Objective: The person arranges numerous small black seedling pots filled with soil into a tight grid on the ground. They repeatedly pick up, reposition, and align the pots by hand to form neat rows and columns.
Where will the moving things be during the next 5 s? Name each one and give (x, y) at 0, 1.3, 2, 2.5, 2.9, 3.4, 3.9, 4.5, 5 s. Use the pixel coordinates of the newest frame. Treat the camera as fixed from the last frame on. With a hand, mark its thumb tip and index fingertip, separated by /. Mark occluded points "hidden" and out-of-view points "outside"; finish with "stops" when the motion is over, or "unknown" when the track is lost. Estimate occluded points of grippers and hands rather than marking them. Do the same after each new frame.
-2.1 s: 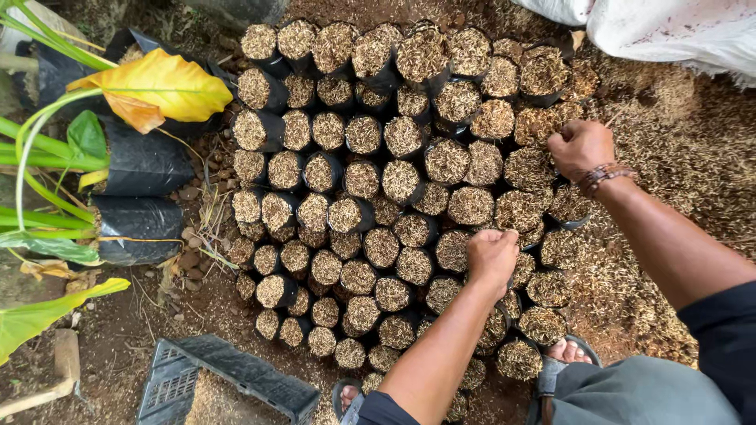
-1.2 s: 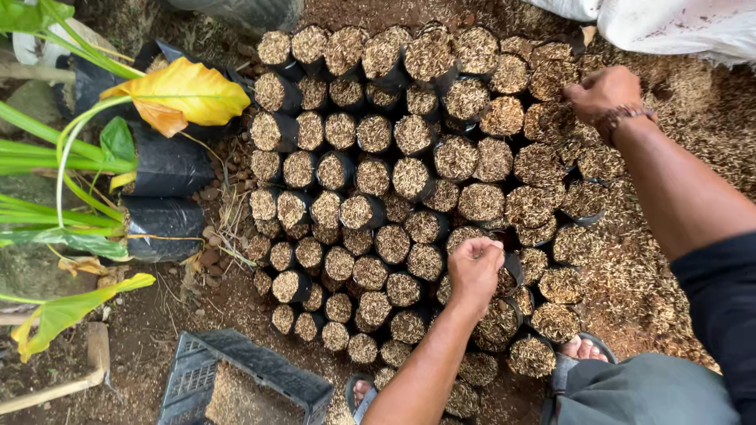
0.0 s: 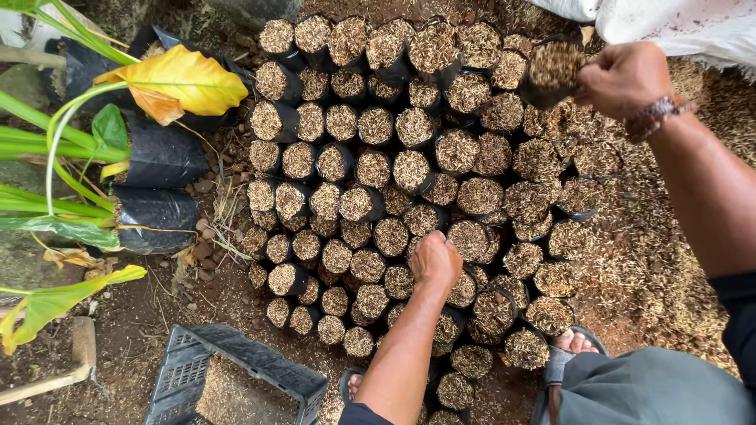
black soil-filled seedling pot: (553, 66) (515, 51) (511, 45) (513, 71) stops
black soil-filled seedling pot: (468, 240) (510, 107) (500, 100) (506, 112) stops
black soil-filled seedling pot: (494, 311) (494, 311) (494, 311) (494, 311) (488, 310) (483, 67) (469, 60) (441, 90) (441, 90)
left hand: (446, 249)/(445, 247) (489, 139)/(496, 138) (492, 101)/(483, 119) (448, 179)/(444, 183) (443, 269)/(440, 270) (438, 284)/(436, 284) (428, 280)/(428, 278) (340, 294)/(331, 288) (310, 346)/(306, 336)
right hand: (589, 78)/(584, 85) (534, 42)/(542, 52) (508, 58)/(522, 31) (508, 234)/(518, 234) (504, 292)/(505, 298) (526, 66)/(524, 77) (505, 48)/(512, 58) (466, 159)/(488, 175) (471, 149)/(471, 156)

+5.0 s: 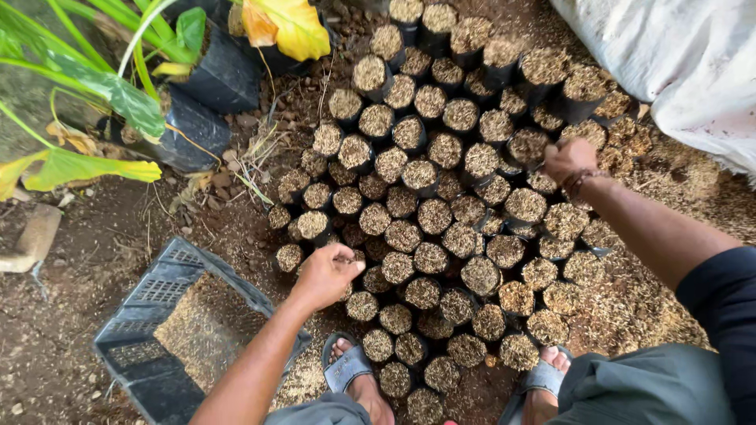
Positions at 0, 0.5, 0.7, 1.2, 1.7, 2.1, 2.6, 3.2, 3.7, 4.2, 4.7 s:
black soil-filled seedling pot: (585, 133) (585, 133) (585, 133) (595, 129) stops
black soil-filled seedling pot: (480, 275) (480, 275) (480, 275) (480, 275) (480, 275) (478, 273) (528, 225) (574, 165) (574, 158) stops
left hand: (361, 266)/(351, 259) (367, 258)/(360, 251) (371, 257)/(362, 247) (370, 261)/(362, 252) (381, 265)/(372, 253) (394, 277)/(386, 264) (386, 274)/(378, 261) (385, 273)/(377, 259) (388, 270)/(380, 257) (388, 268)/(380, 256) (386, 183)/(381, 180)
right hand: (547, 151)/(544, 158) (551, 153)/(552, 159) (563, 159)/(566, 165) (574, 144)/(608, 132) (543, 203)/(555, 210) (488, 279)/(498, 280) (546, 234)/(542, 233) (586, 184)/(582, 184) (593, 163)/(591, 168) (568, 171)/(570, 182) (481, 157)/(492, 164)

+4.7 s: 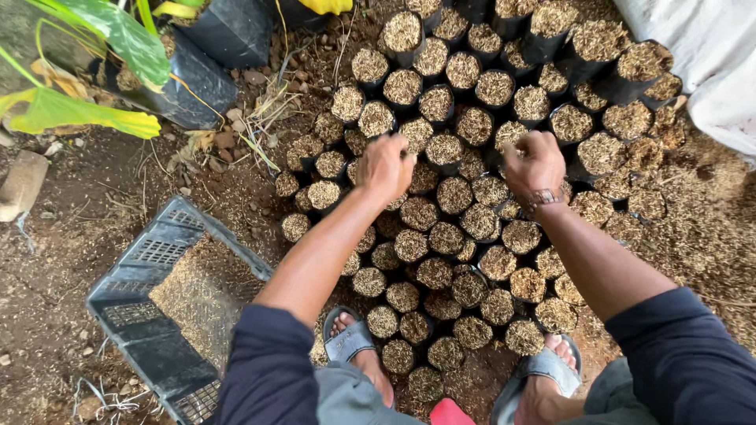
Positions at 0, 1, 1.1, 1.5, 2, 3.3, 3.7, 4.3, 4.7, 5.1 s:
black soil-filled seedling pot: hidden hidden hidden hidden (522, 149) (477, 10) (465, 10) (470, 9) stops
left hand: (409, 161)/(404, 157) (441, 90)/(432, 86) (445, 85)/(435, 83) (460, 124)/(457, 123) (463, 121)/(456, 122) (463, 131)/(457, 118) (445, 106)/(435, 73) (425, 81)/(415, 28) (433, 75)/(418, 26) (428, 76)/(420, 22)
right hand: (510, 142)/(519, 150) (498, 109)/(496, 125) (499, 102)/(494, 116) (500, 104)/(501, 115) (532, 160)/(525, 166) (489, 29)/(485, 46) (476, 21)/(472, 43) unknown

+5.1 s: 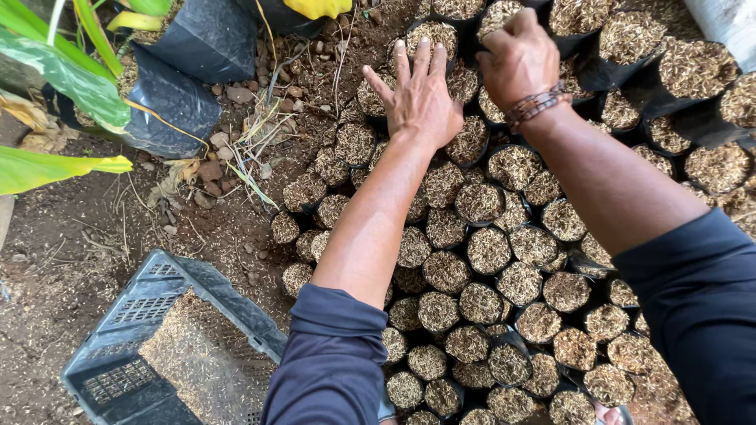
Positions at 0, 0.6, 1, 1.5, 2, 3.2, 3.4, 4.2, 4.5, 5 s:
black soil-filled seedling pot: (508, 365) (508, 365) (505, 361) (581, 107) (548, 36) (545, 48) stops
black soil-filled seedling pot: hidden hidden hidden hidden hidden (502, 360) (501, 353) (595, 94) (588, 82) (594, 86)
left hand: (444, 113)/(433, 43) (432, 148)/(425, 83) (443, 268)/(442, 228) (463, 106)/(522, 47) (454, 85)/(499, 23) (414, 270)/(419, 227) (416, 287)/(412, 261) (416, 284)/(412, 258) (413, 280)/(409, 254) (415, 284)/(411, 261)
right hand: (486, 53)/(492, 43) (520, 284)/(519, 287) (529, 350)/(523, 351) (600, 125)/(591, 130) (552, 57)/(554, 67) (489, 320)/(493, 329) (482, 339)/(488, 339) (613, 104)/(601, 112) (596, 98)/(594, 105) (476, 319)/(485, 337)

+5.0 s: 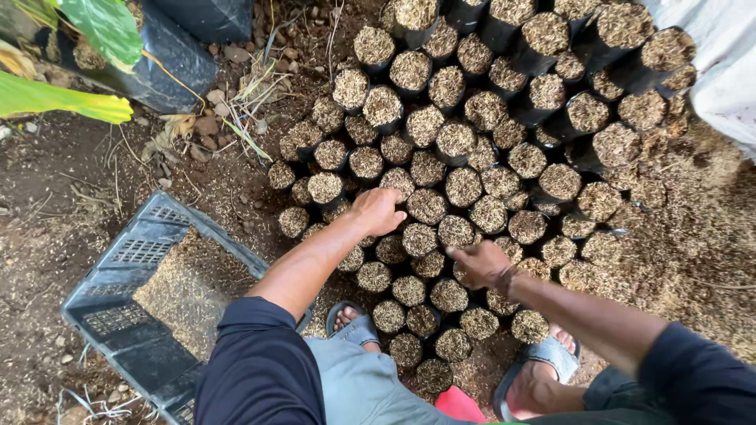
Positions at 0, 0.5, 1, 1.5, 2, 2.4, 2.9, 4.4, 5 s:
black soil-filled seedling pot: (469, 273) (471, 226) (585, 62) stops
black soil-filled seedling pot: hidden hidden (471, 240) (471, 240) (473, 249) (618, 116) (637, 91) stops
black soil-filled seedling pot: (419, 238) (421, 248) (423, 244) (428, 249) (458, 220) (436, 216) (430, 171) (423, 173) (406, 182)
left hand: (403, 217)/(399, 202) (417, 252)/(400, 243) (417, 252)/(396, 245) (408, 245)/(402, 252) (440, 216)/(430, 230) (445, 206)/(425, 217) (432, 176)/(419, 196) (411, 190)/(411, 207) (396, 201)/(397, 218)
right hand: (455, 247)/(463, 266) (489, 242)/(493, 244) (596, 80)/(585, 88) (557, 119)/(551, 127) (477, 227)/(472, 236) (621, 140)/(613, 145) (581, 124)/(572, 133) (497, 145)/(490, 140) (478, 135)/(468, 137)

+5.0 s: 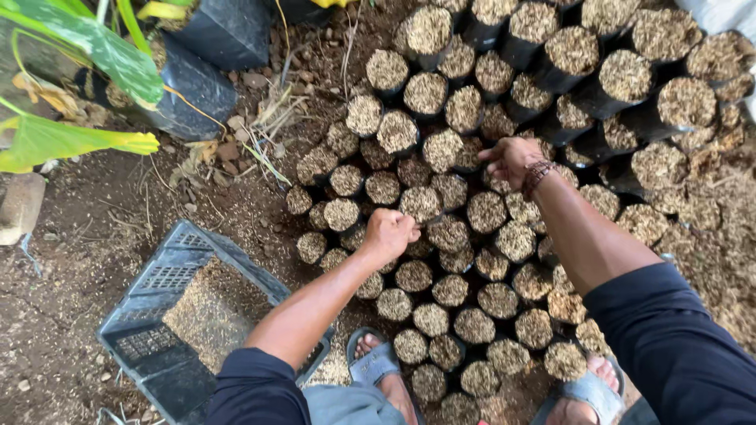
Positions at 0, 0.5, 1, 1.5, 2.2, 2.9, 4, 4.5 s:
black soil-filled seedling pot: (419, 204) (422, 213) (422, 214) (419, 214) (419, 218) (484, 169) (495, 122) (496, 129)
left hand: (409, 224)/(410, 242) (410, 231)/(403, 251) (411, 233)/(409, 252) (407, 231)/(403, 251) (409, 234)/(402, 254) (474, 188)/(475, 202) (476, 137)/(476, 144) (468, 137)/(461, 155)
right hand: (498, 152)/(488, 154) (523, 162)/(517, 147) (505, 166)/(505, 155) (509, 155)/(510, 158) (506, 162)/(509, 154) (583, 270)/(597, 274) (557, 153)/(551, 164) (567, 161)/(560, 178)

